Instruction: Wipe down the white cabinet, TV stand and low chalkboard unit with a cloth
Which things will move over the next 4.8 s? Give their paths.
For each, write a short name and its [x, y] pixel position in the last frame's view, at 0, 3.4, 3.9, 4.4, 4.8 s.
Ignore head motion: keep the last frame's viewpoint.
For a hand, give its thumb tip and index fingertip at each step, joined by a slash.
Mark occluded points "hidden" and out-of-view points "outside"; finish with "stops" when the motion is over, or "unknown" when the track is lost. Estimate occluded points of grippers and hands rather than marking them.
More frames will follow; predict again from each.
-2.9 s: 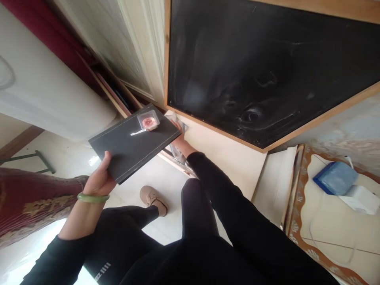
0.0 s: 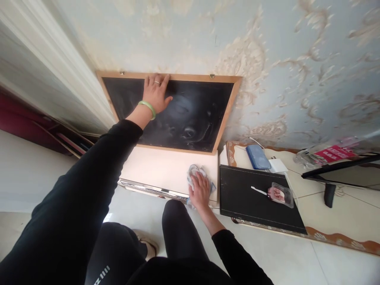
gray and blue cloth: [199, 177] [150, 164] [150, 162] [195, 158] [202, 177]
wood-framed chalkboard: [169, 112] hidden hidden hidden [172, 104]
right hand: [191, 185]/[190, 176] [138, 162]/[134, 156] [141, 147]/[144, 144] [194, 152]/[199, 146] [204, 172]/[209, 164]

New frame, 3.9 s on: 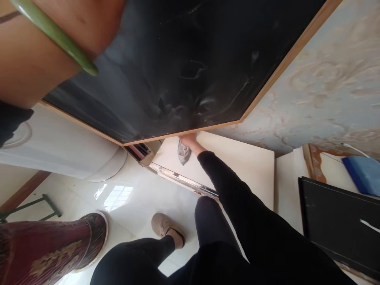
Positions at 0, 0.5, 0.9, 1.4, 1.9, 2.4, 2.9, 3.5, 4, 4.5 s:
gray and blue cloth: [185, 150] [240, 154] [248, 179] [248, 173] [254, 193] [255, 193] [255, 192] [248, 168] [249, 169] [253, 171]
wood-framed chalkboard: hidden hidden [230, 81] [224, 88] [236, 87] [228, 89] [232, 86] [230, 85] [238, 90] [251, 75]
right hand: [178, 133]/[179, 130] [240, 147]/[246, 141] [252, 173]/[259, 164] [257, 169]/[266, 162] [255, 189]/[264, 180] [256, 189]/[264, 180] [255, 189]/[264, 181] [250, 158]/[262, 152] [250, 158]/[261, 152] [245, 160]/[262, 156]

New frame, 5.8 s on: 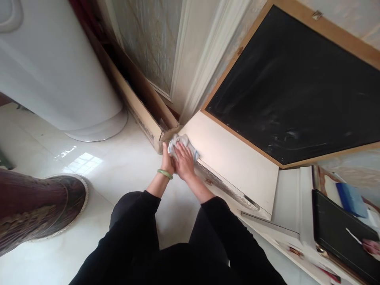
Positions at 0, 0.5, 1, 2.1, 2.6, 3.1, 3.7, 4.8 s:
gray and blue cloth: [182, 146] [192, 193] [190, 181] [198, 136] [191, 157] [190, 148] [190, 146] [195, 143]
long cardboard box: [137, 99] [137, 99] [137, 99] [137, 99] [141, 93] [144, 92] [153, 93] hidden
left hand: [163, 142]/[178, 143] [166, 140]/[179, 149] [170, 140]/[179, 148] [175, 138]/[164, 132] [169, 139]/[162, 139] [175, 136]/[169, 139] [180, 129]/[176, 128] unknown
right hand: [173, 156]/[172, 146] [187, 179]/[187, 185] [197, 167]/[195, 172] [195, 128]/[198, 120] [190, 156]/[184, 146] [191, 145]/[189, 135] [191, 145]/[189, 134] [195, 141]/[196, 133]

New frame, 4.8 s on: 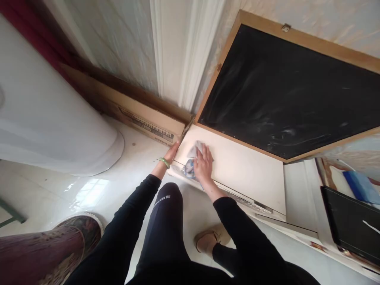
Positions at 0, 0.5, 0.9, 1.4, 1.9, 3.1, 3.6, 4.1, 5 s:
gray and blue cloth: [195, 159] [198, 154] [197, 151] [196, 143] [203, 179] [210, 180] [194, 158] [265, 174] [262, 163]
long cardboard box: hidden [140, 113] [135, 106] [155, 114] stops
right hand: [194, 157]/[194, 148] [195, 150]/[197, 141] [194, 149]/[197, 139] [194, 139]/[194, 131] [203, 183]/[198, 171] [213, 181]/[205, 174] [191, 156]/[191, 146] [266, 171]/[266, 162] [265, 160]/[263, 152]

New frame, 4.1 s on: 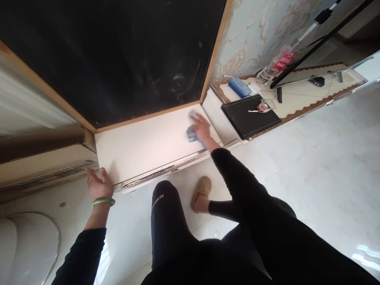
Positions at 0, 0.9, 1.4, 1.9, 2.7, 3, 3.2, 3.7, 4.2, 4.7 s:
gray and blue cloth: [195, 127] [188, 120] [193, 120] [203, 126] [212, 153] [192, 146] [140, 166] [213, 136] [140, 142] [125, 176]
left hand: [103, 170]/[86, 169] [104, 171]/[87, 170] [105, 170]/[88, 168] [105, 169]/[87, 168] [106, 168]/[91, 167] [102, 169]/[87, 169] [96, 171]/[83, 171] [99, 171]/[84, 170] [98, 172]/[84, 172] [89, 177]/[76, 175]
right hand: [193, 125]/[189, 118] [188, 117]/[183, 111] [191, 116]/[191, 110] [203, 122]/[206, 116] [214, 142]/[214, 133] [184, 144]/[189, 135] [128, 171]/[125, 158] [212, 134]/[214, 126] [124, 144]/[127, 130] [115, 190]/[106, 187]

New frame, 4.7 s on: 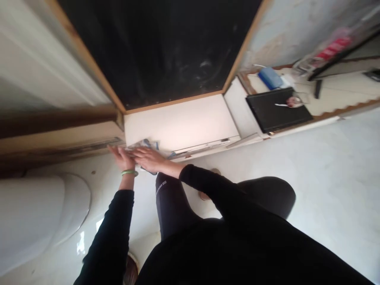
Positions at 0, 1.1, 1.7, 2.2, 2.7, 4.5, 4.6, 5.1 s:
flat black folder: [278, 109] [278, 109] [278, 109] [278, 109] [278, 109] [184, 125] stops
clear pink packet with white stick: [295, 101] [295, 101] [295, 101] [295, 101] [295, 101] [194, 117] stops
gray and blue cloth: [147, 153] [231, 158] [230, 139] [244, 144] [263, 150] [251, 155] [254, 157] [256, 158]
left hand: [119, 149]/[109, 146] [126, 142]/[112, 142] [141, 146]/[128, 140] [135, 144]/[123, 138] [202, 124]/[200, 120] [168, 130]/[163, 130] unknown
right hand: [138, 163]/[131, 160] [242, 149]/[242, 143] [235, 135]/[240, 128] unknown

